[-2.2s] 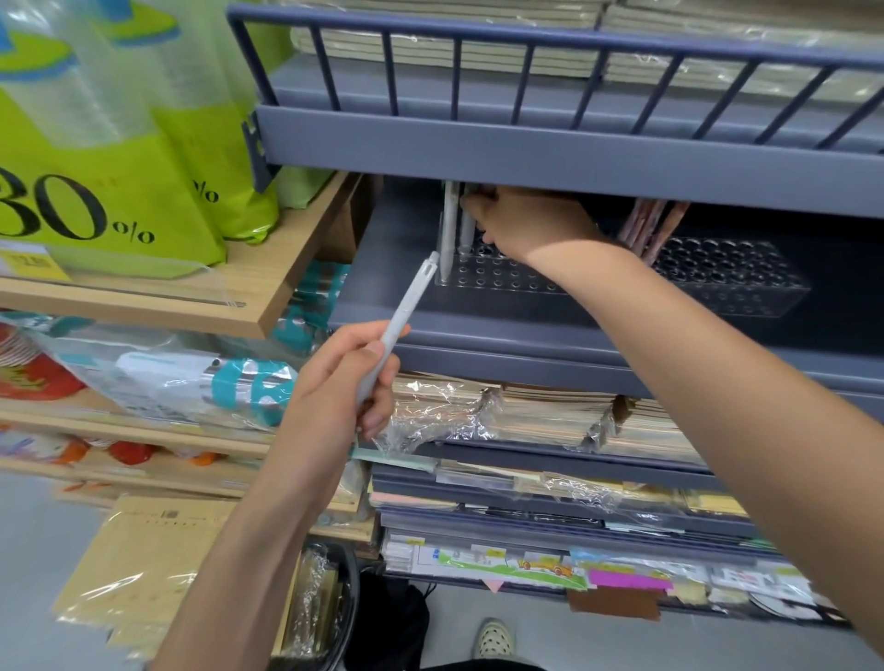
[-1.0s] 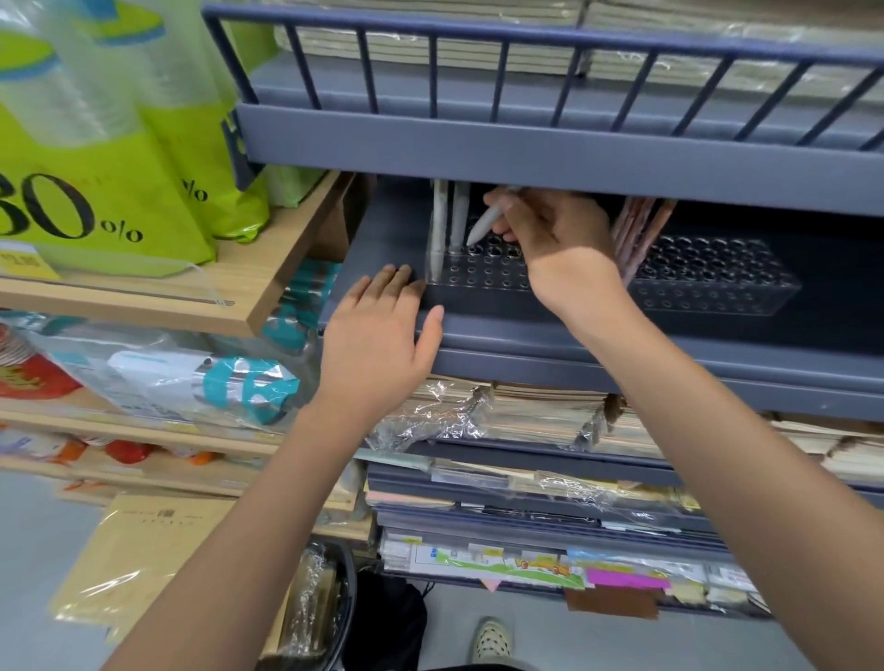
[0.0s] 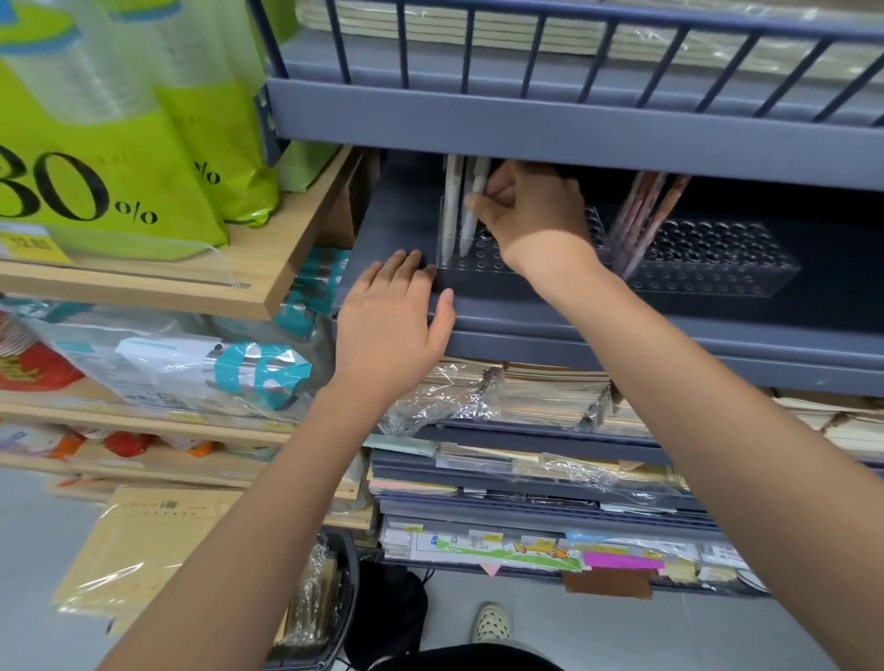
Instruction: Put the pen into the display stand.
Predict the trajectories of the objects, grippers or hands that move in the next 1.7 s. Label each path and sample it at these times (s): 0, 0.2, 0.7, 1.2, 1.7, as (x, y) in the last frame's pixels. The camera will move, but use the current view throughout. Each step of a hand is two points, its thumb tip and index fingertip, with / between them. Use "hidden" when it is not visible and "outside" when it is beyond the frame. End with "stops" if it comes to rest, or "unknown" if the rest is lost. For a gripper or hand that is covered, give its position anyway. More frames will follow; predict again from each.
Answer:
left hand: (442, 290)/(422, 273) (442, 291)/(420, 272) (442, 290)/(422, 272) (442, 291)/(423, 273) (394, 289)/(428, 293)
right hand: (469, 191)/(487, 203) (468, 200)/(482, 213) (469, 195)/(485, 202) (474, 195)/(481, 212) (659, 287)/(635, 285)

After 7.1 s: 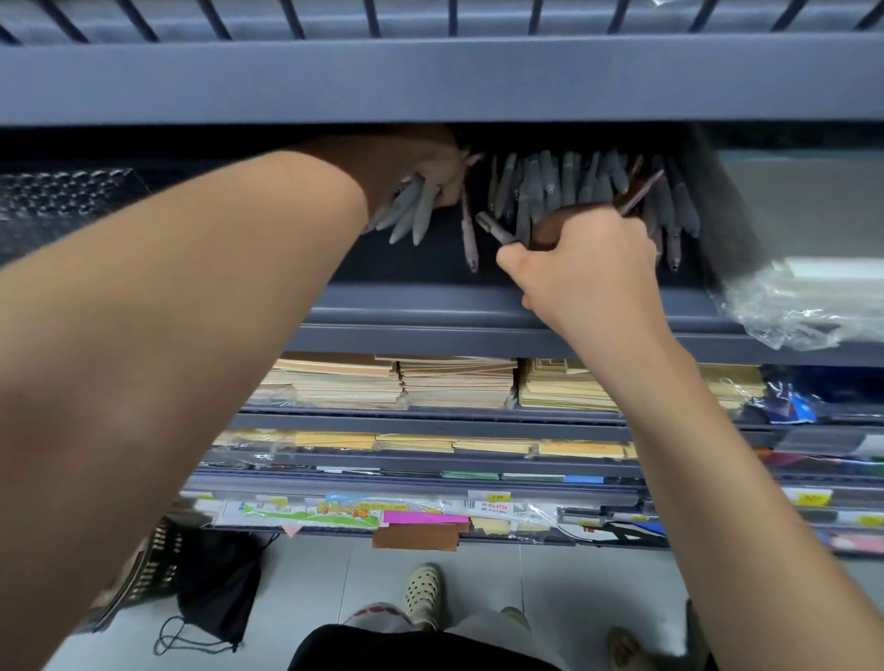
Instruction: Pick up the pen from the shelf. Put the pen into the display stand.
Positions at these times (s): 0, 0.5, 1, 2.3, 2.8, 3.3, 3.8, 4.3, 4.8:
bunch of pens: hidden hidden (410, 211) outside outside outside outside outside outside
light gray pen: (497, 230) (505, 249) (525, 248) outside outside outside outside outside outside
pink pen: (639, 194) (622, 208) (629, 202) hidden hidden hidden hidden hidden hidden
right hand: (509, 233)/(534, 276) (501, 273)/(536, 302) (535, 268)/(539, 287) outside outside outside outside outside outside

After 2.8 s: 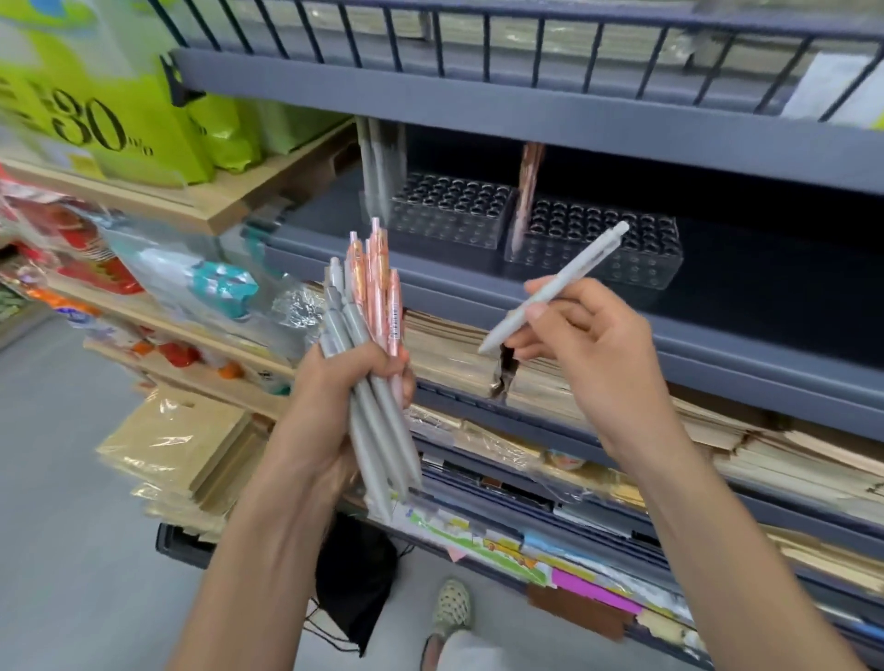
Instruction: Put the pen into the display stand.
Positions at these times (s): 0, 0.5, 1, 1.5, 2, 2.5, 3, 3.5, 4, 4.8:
bunch of pens: (369, 367) (305, 274) (289, 258) (292, 260) (294, 261) (298, 266) (303, 282) (343, 289) (387, 289) (388, 290)
light gray pen: (555, 286) (449, 177) (427, 155) (415, 160) stops
pink pen: hidden hidden hidden hidden hidden hidden (335, 263) (425, 258) (631, 191) (547, 175)
left hand: (405, 371)/(398, 342) (325, 272)/(338, 265) (302, 256)/(320, 252) (301, 260)/(322, 247) (304, 261)/(324, 246) (310, 269)/(329, 254) (321, 282)/(336, 261) (360, 293)/(372, 278) (411, 292)/(414, 271) (410, 295)/(417, 278)
right hand: (533, 307)/(525, 290) (428, 188)/(431, 175) (431, 151)/(437, 160) (419, 150)/(427, 132) (401, 191)/(409, 190) (396, 192)/(408, 181) (333, 226)/(341, 233) (465, 217)/(467, 227) (642, 210)/(646, 188) (550, 160)/(551, 177)

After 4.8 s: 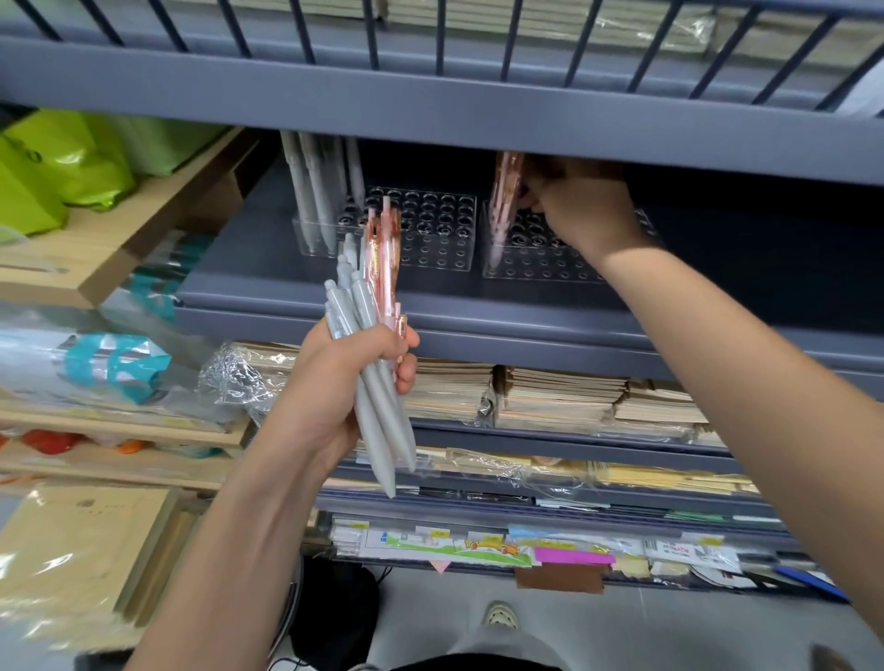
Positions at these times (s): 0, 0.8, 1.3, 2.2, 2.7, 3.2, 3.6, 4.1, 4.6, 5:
bunch of pens: (374, 346) (400, 358) (403, 339) (414, 359) (463, 367) (450, 351) (425, 349) (413, 353) (407, 352) (405, 352)
pink pen: hidden (458, 287) (561, 188) (526, 193) (532, 194) (532, 194) (532, 194) hidden hidden hidden
pink pen: hidden hidden hidden hidden (501, 293) (546, 238) (591, 193) (526, 201) stops
left hand: (407, 349)/(404, 321) (438, 328)/(429, 319) (433, 326)/(429, 304) (448, 358)/(448, 329) (500, 363)/(498, 335) (483, 338)/(486, 313) (456, 338)/(456, 313) (444, 343)/(445, 323) stops
right hand: (522, 161)/(519, 178) (484, 246)/(487, 248) (627, 190)/(624, 164) (524, 189)/(521, 208) (507, 252)/(505, 254) (586, 199)/(578, 194) (660, 190)/(651, 170) (548, 164)/(545, 162) (529, 267)/(553, 219) (542, 268)/(568, 225)

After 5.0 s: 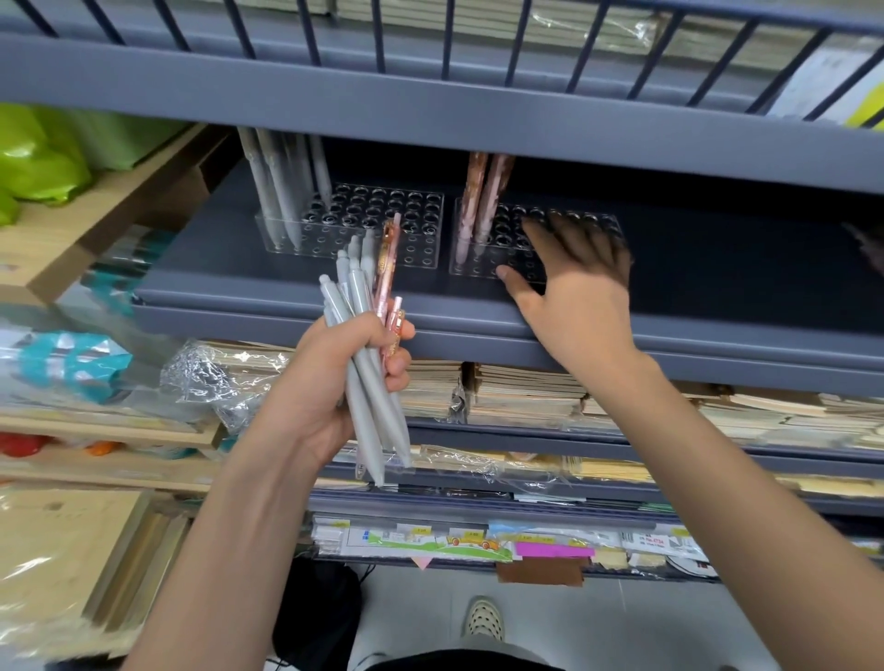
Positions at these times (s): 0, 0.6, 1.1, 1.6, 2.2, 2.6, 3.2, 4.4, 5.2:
bunch of pens: (366, 350) (377, 375) (377, 370) (369, 366) (350, 374) (318, 382) (325, 390) (355, 313) (386, 344)
pink pen: hidden (419, 287) (534, 198) (488, 215) stops
pink pen: hidden hidden hidden hidden hidden hidden (365, 378) (517, 258) (613, 213)
left hand: (398, 340)/(401, 321) (415, 367)/(419, 326) (413, 362)/(415, 325) (405, 357)/(404, 325) (388, 366)/(386, 332) (353, 373)/(357, 346) (357, 380)/(359, 346) (395, 290)/(377, 283) (423, 324)/(414, 300)
right hand: (507, 266)/(533, 223) (415, 258)/(415, 280) (589, 186)/(575, 175) (493, 175)/(504, 186) (484, 161)/(495, 177) (477, 208)/(476, 213) (369, 331)/(374, 345) (597, 216)/(586, 226) (600, 234)/(600, 212)

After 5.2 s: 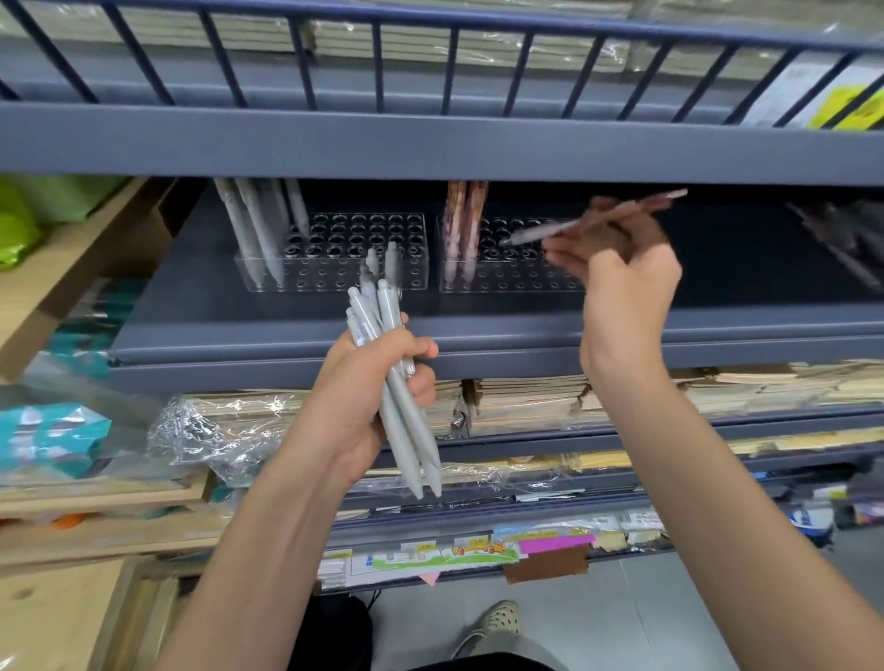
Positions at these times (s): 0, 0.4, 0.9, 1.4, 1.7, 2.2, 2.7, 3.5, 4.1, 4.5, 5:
bunch of pens: (394, 374) (385, 374) (386, 386) (359, 404) (336, 416) (248, 432) (207, 458) (211, 469) (218, 462) (246, 483) (263, 497)
pink pen: (597, 219) (500, 205) (486, 210) hidden hidden hidden hidden hidden hidden hidden hidden
light gray pen: hidden hidden hidden hidden (352, 316) (268, 290) (310, 206) (279, 207) stops
light gray pen: hidden hidden hidden hidden hidden hidden hidden hidden hidden (260, 374) (298, 341)
left hand: (430, 349)/(415, 325) (430, 348)/(413, 324) (431, 362)/(437, 334) (407, 382)/(415, 348) (384, 394)/(391, 358) (294, 399)/(315, 359) (245, 422)/(256, 394) (257, 434)/(278, 453) (267, 431)/(275, 447) (305, 452)/(291, 451) (317, 445)/(307, 454)
right hand: (586, 240)/(585, 219) (541, 207)/(496, 223) (495, 195)/(484, 186) (411, 260)/(413, 279) (359, 301)/(353, 306) (281, 309)/(273, 301) (356, 198)/(355, 187) (296, 179)/(308, 190) (302, 183)/(303, 191) (262, 334)/(263, 343) (331, 276)/(310, 269)

